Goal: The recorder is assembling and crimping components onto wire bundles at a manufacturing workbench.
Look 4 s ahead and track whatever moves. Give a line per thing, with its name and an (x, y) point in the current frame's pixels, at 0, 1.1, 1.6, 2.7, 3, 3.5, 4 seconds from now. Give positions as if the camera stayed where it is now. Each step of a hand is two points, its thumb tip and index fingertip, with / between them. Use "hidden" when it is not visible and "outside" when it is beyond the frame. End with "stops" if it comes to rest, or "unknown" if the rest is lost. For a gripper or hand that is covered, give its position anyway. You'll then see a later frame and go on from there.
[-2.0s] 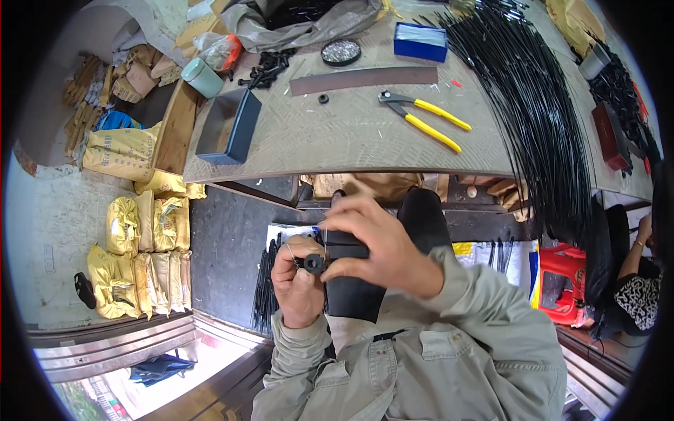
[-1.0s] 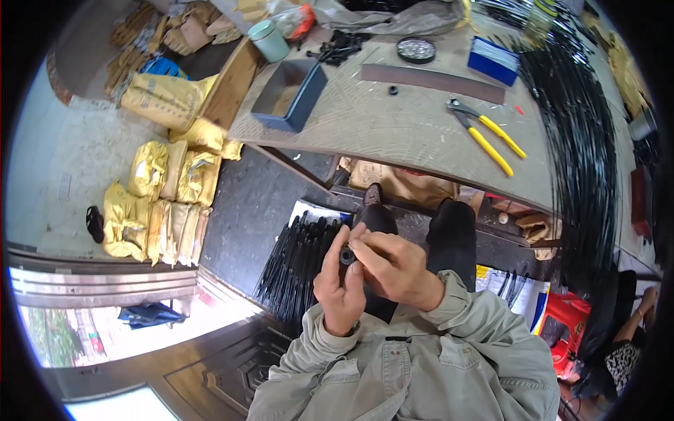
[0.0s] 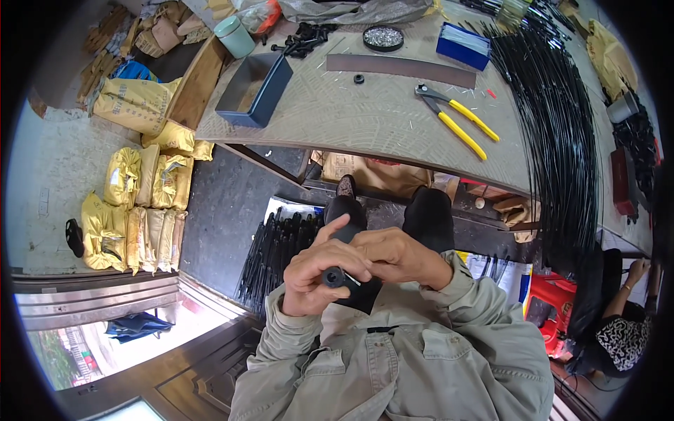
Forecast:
yellow-handled end-cutting pliers: (449, 112) (457, 103) (414, 234) (425, 299) (431, 308) (426, 278) (419, 300)
black umbrella rib bundle with round hub: (335, 277) (322, 261) (334, 259) (354, 294) (362, 300) (355, 279) (355, 284)
left hand: (354, 297)/(358, 265) (313, 279)/(350, 262) (321, 276)/(351, 258) (370, 335)/(386, 275) (377, 333)/(395, 280) (375, 323)/(385, 259) (361, 330)/(388, 273)
right hand: (366, 270)/(356, 262) (464, 123)/(473, 118) (436, 214)/(418, 201) (440, 303)/(423, 271) (457, 337)/(433, 302) (451, 287)/(442, 262) (467, 322)/(427, 270)

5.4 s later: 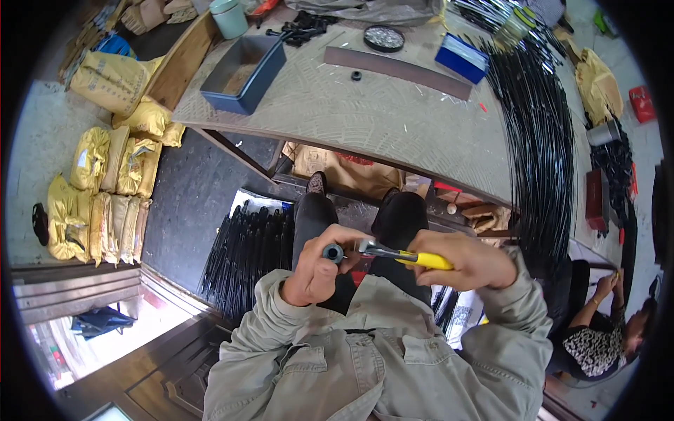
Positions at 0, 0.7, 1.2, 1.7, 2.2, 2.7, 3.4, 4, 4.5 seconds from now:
yellow-handled end-cutting pliers: (409, 258) (419, 36) (383, 24) (392, 13) (406, 5) (361, 151) (373, 204) (397, 8) (395, 13)
black umbrella rib bundle with round hub: (333, 254) (298, 234) (292, 212) (295, 216) (293, 225) (291, 244) (316, 251) (301, 200) (297, 190)
left hand: (325, 269)/(360, 239) (281, 244)/(320, 221) (276, 213)/(319, 214) (279, 215)/(322, 213) (274, 228)/(323, 220) (265, 258)/(328, 230) (303, 254)/(340, 221) (292, 198)/(331, 185) (280, 190)/(328, 181)
right hand: (417, 283)/(424, 264) (406, 64)/(410, 60) (388, 41)/(393, 36) (391, 32)/(395, 28) (400, 25)/(403, 25) (349, 225)/(346, 223) (352, 214)/(358, 206) (397, 30)/(398, 29) (395, 32)/(396, 32)

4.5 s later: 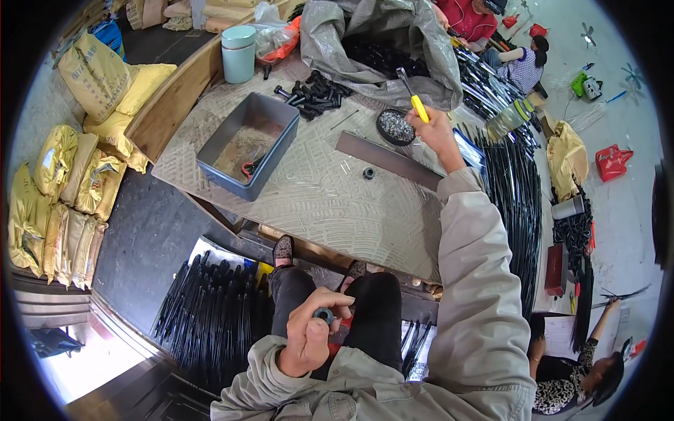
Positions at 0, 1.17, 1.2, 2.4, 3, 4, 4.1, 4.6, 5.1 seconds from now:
yellow-handled end-cutting pliers: (414, 98) (398, 352) (397, 355) (441, 383) (435, 376) (422, 377) (420, 377) (415, 364) (422, 359)
black umbrella rib bundle with round hub: (323, 316) (363, 394) (364, 393) (382, 397) (372, 397) (364, 393) (360, 392) (352, 390) (353, 390)
left hand: (316, 325)/(347, 300) (364, 409)/(382, 353) (366, 408)/(382, 354) (385, 417)/(392, 377) (376, 418)/(382, 377) (370, 414)/(373, 369) (368, 412)/(370, 367) (355, 413)/(362, 369) (355, 408)/(363, 368)
right hand: (409, 119)/(409, 118) (397, 352)/(407, 350) (398, 353)/(408, 351) (385, 394)/(395, 382) (383, 382)/(389, 377) (366, 386)/(381, 377) (363, 387)/(377, 376) (364, 386)/(365, 374) (363, 381)/(368, 371)

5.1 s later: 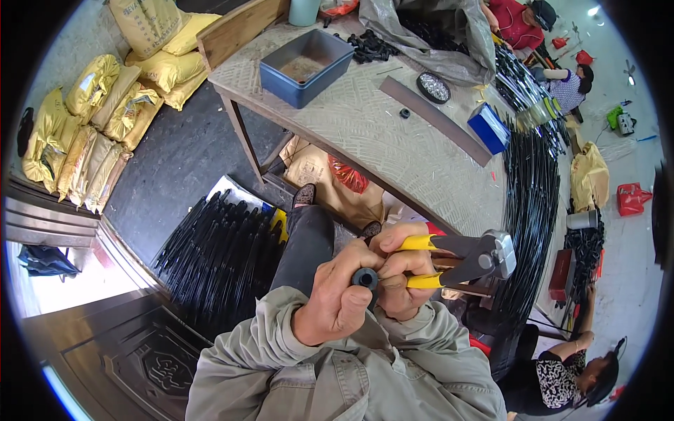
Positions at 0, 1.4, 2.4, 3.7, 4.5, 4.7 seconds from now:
yellow-handled end-cutting pliers: (439, 262) (358, 244) (389, 266) (381, 269) (389, 281) (404, 302)
black umbrella rib bundle with round hub: (364, 280) (276, 259) (301, 273) (293, 275) (323, 281) (327, 289)
left hand: (365, 293)/(377, 265) (253, 272)/(305, 250) (281, 287)/(327, 260) (277, 294)/(326, 252) (311, 300)/(348, 261) (313, 307)/(354, 278)
right hand: (375, 277)/(380, 271) (298, 267)/(300, 249) (409, 253)/(399, 234) (407, 267)/(395, 229) (417, 302)/(409, 285) (432, 324)/(416, 310)

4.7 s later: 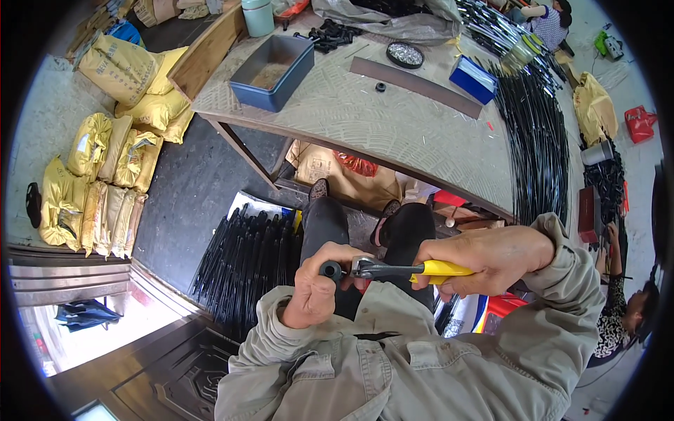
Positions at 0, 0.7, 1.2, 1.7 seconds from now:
yellow-handled end-cutting pliers: (417, 272) (460, 174) (475, 142) (477, 149)
black umbrella rib bundle with round hub: (331, 270) (212, 285) (235, 263) hidden
left hand: (314, 288)/(361, 256) (118, 337)/(113, 284) (243, 238)/(232, 221) (339, 236)/(337, 221)
right hand: (446, 290)/(426, 277) (462, 185)/(455, 168) (506, 170)/(510, 169) (513, 153)/(525, 150)

